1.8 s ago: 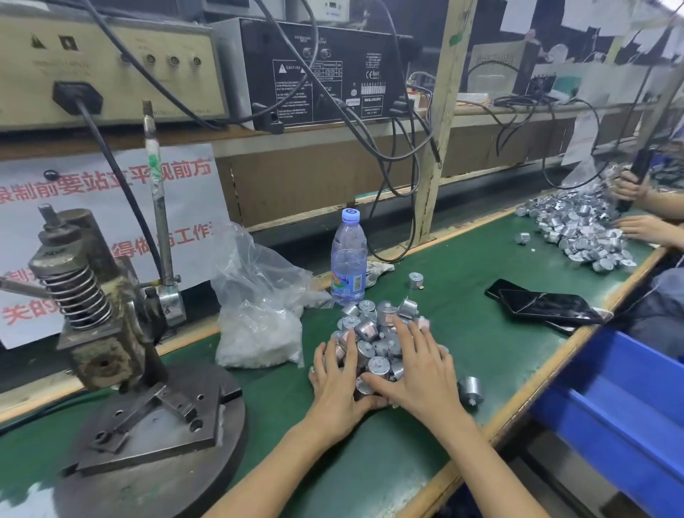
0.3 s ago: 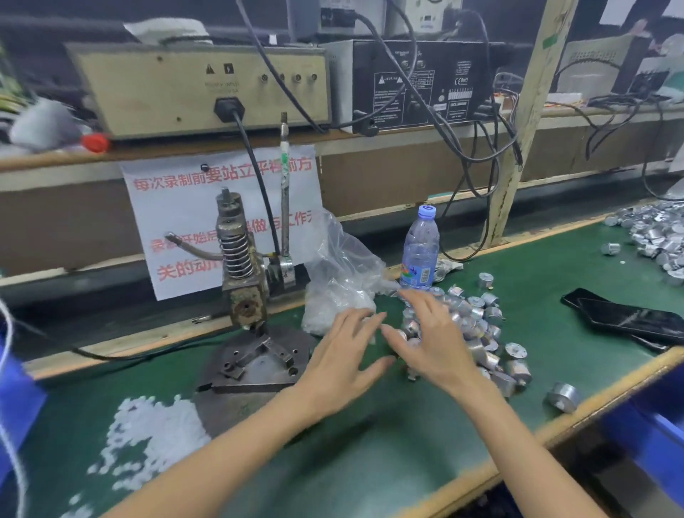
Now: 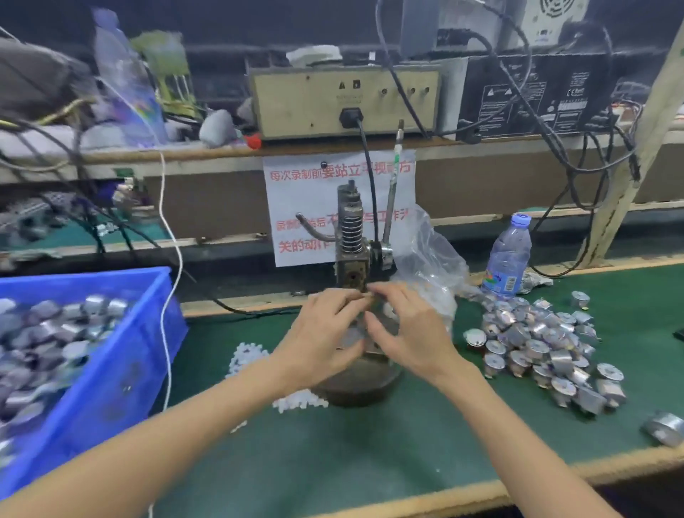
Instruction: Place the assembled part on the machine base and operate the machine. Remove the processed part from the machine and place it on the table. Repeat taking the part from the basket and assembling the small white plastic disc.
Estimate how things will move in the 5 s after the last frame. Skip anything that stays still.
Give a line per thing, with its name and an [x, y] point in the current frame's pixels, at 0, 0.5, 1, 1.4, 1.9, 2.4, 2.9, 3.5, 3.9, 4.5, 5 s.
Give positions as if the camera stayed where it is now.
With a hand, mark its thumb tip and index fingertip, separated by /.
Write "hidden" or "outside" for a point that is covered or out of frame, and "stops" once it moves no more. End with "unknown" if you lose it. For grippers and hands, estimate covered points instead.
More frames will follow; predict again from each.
small silver cylindrical motor: hidden hidden hidden hidden [51, 322] [238, 313] [276, 397] [276, 412] [275, 416] [264, 424] [265, 420]
left hand: [362, 340]/[367, 302] [112, 370]/[119, 326] [24, 396]/[35, 363] [36, 410]/[46, 383] [71, 314]/[59, 322] [228, 311]/[231, 316] [250, 398]/[247, 398] [269, 433]/[265, 431] [265, 435]/[261, 419] [261, 431]/[261, 413] [251, 434]/[261, 415]
right hand: [367, 317]/[368, 289] [109, 343]/[104, 306] [43, 369]/[48, 358] [65, 383]/[58, 375] [56, 336]/[52, 325] [222, 322]/[218, 309] [269, 411]/[263, 394] [278, 413]/[265, 396] [274, 419]/[263, 404] [263, 426]/[255, 412] [266, 436]/[250, 417]

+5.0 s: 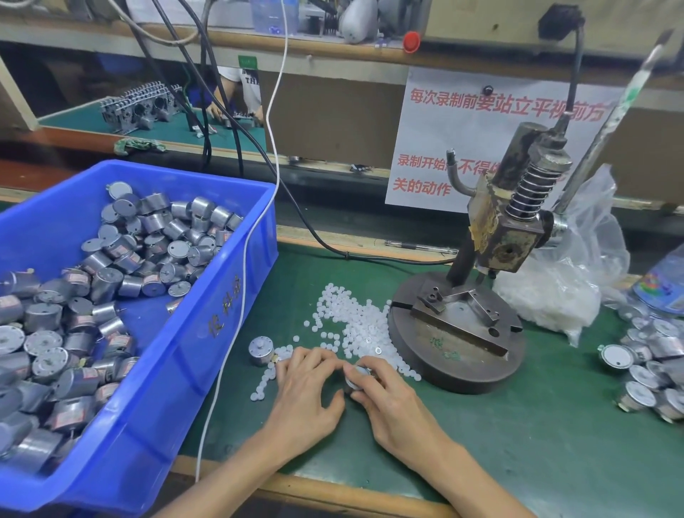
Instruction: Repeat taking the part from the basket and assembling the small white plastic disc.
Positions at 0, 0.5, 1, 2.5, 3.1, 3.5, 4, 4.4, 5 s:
press lever with green and white tape: [606, 133] [606, 133] [606, 133] [642, 124] [601, 140] stops
small silver cylindrical motor: [357, 376] [387, 354] [466, 301] [467, 308] [628, 378] outside [663, 376] hidden hidden
left hand: [343, 386]/[351, 368] [419, 365]/[414, 334] [478, 307]/[464, 289] [482, 313]/[466, 295] [640, 388]/[632, 361] outside [662, 381]/[670, 347] [575, 352]/[590, 323] [198, 267]/[205, 244]
right hand: [356, 392]/[343, 367] [417, 345]/[413, 331] [501, 340]/[493, 322] [613, 213]/[651, 175] [672, 379]/[669, 369] outside outside [580, 351]/[584, 343] [261, 264]/[251, 252]

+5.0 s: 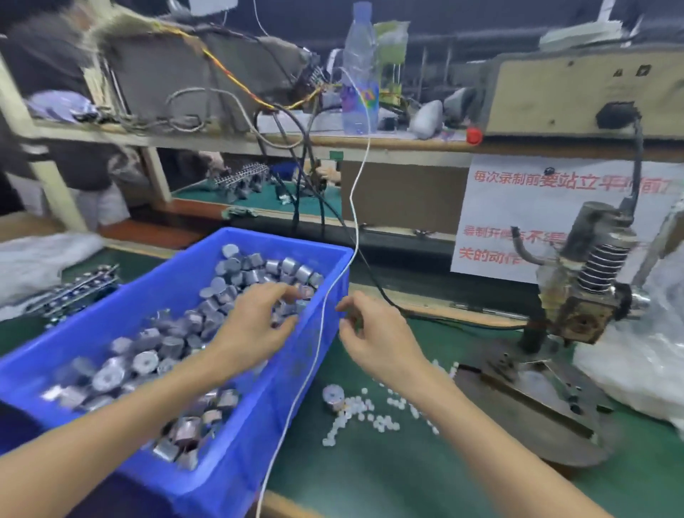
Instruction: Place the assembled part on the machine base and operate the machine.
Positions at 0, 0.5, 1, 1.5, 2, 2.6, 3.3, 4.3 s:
small silver cylindrical motor: hidden hidden [231, 332] [310, 274] [430, 401] [449, 433] [437, 436] [428, 436]
left hand: [291, 317]/[298, 298] [219, 350]/[229, 336] [234, 338]/[234, 328] [303, 285]/[306, 265] [399, 421]/[397, 408] [427, 450]/[428, 452] [413, 453]/[426, 416] [401, 448]/[423, 426]
right hand: [343, 318]/[335, 308] [236, 334]/[234, 329] [233, 342]/[241, 339] [292, 280]/[304, 280] [418, 401]/[422, 392] [442, 433]/[445, 419] [430, 438]/[429, 422] [429, 445]/[421, 425]

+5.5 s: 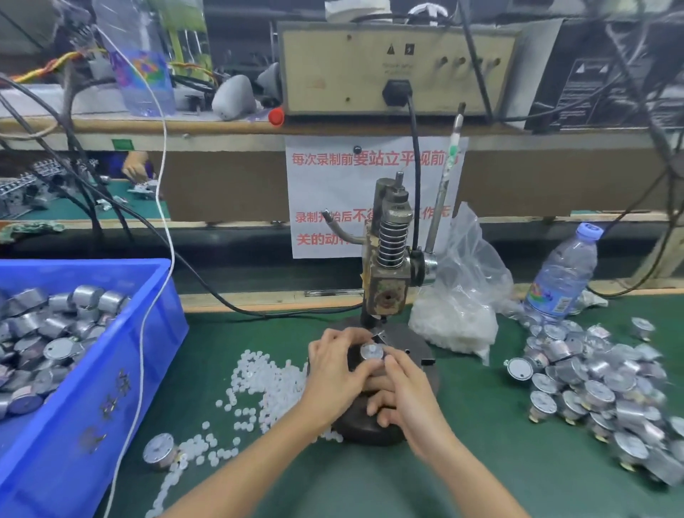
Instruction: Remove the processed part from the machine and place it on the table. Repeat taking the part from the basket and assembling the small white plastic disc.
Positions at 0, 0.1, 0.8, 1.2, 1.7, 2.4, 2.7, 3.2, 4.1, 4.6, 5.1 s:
press lever with green and white tape: [446, 179] [446, 179] [480, 181] [495, 259] [458, 185] [445, 183] stops
small silver cylindrical motor: [372, 354] [373, 348] [376, 344] [376, 346] [376, 346] [484, 365] [591, 358] hidden hidden hidden hidden
left hand: [381, 354]/[376, 336] [383, 352]/[378, 332] [394, 351]/[378, 334] [393, 351]/[377, 336] [394, 350]/[380, 336] [498, 378]/[493, 355] [596, 366]/[592, 345] [582, 350]/[588, 332] [235, 337]/[248, 318] outside [56, 422]/[55, 415]
right hand: [383, 353]/[369, 348] [385, 358]/[376, 341] [456, 172]/[455, 182] [457, 261]/[474, 251] [445, 200]/[444, 177] [506, 357]/[497, 353] [631, 372]/[614, 359] [640, 378]/[623, 364] [293, 328]/[281, 321] outside [27, 404]/[19, 396]

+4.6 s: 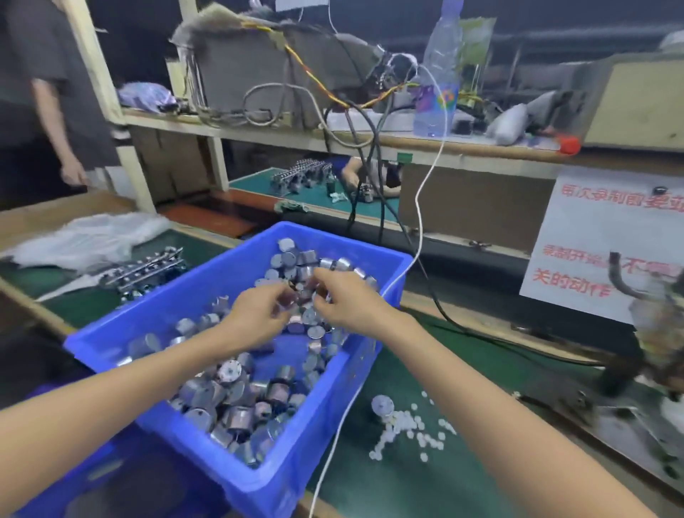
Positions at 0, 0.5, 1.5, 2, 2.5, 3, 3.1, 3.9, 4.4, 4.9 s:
small silver cylindrical motor: hidden [305, 329] [474, 371] [505, 454] [496, 463] [489, 464] [488, 463] [480, 465] [511, 463] [554, 459]
left hand: [286, 308]/[293, 298] [315, 349]/[311, 344] [477, 364]/[461, 369] [442, 432]/[439, 431] [475, 454]/[475, 459] [456, 442]/[463, 444] [457, 443]/[464, 444] [456, 447]/[462, 448] [509, 485]/[498, 483] [561, 458]/[568, 458]
right hand: [317, 295]/[310, 290] [313, 330]/[314, 323] [457, 377]/[462, 367] [507, 447]/[495, 428] [491, 466]/[490, 446] [481, 468]/[480, 447] [481, 469]/[477, 445] [477, 483]/[471, 449] [516, 453]/[507, 463] [558, 451]/[531, 459]

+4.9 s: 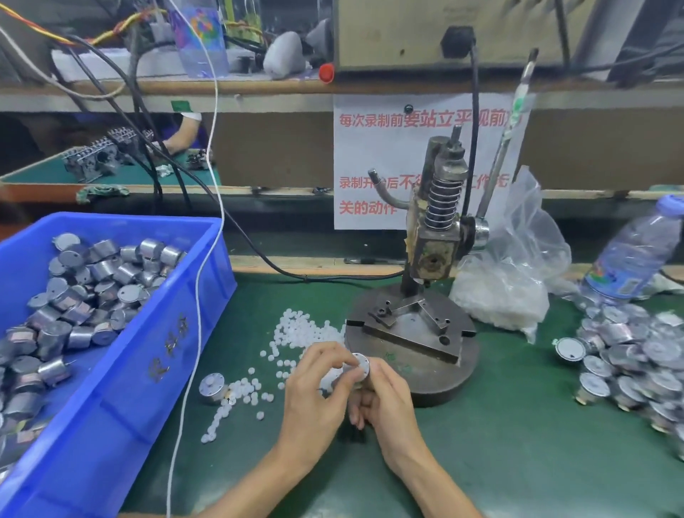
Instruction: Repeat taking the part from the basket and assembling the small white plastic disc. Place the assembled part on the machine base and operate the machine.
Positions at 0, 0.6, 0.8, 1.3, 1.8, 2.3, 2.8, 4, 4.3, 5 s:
press lever with green and white tape: [506, 139] [506, 139] [506, 139] [506, 139] [511, 135] [563, 195] [550, 152] [504, 138] stops
small silver cylindrical motor: [358, 368] [416, 319] [416, 317] [416, 312] [416, 313] [416, 313] [416, 312] [531, 333] outside hidden
left hand: [359, 367]/[360, 365] [412, 306]/[415, 306] [424, 311]/[420, 304] [422, 320]/[413, 299] [425, 319]/[413, 298] [423, 322]/[412, 302] [423, 323]/[413, 303] [509, 348]/[539, 328] [637, 360]/[635, 321] outside
right hand: [365, 360]/[348, 376] [418, 356]/[426, 318] [417, 353]/[410, 321] [431, 346]/[427, 318] [499, 117]/[502, 110] [546, 187]/[544, 198] [539, 133]/[530, 148] [506, 334]/[515, 318] [666, 318]/[678, 318] outside

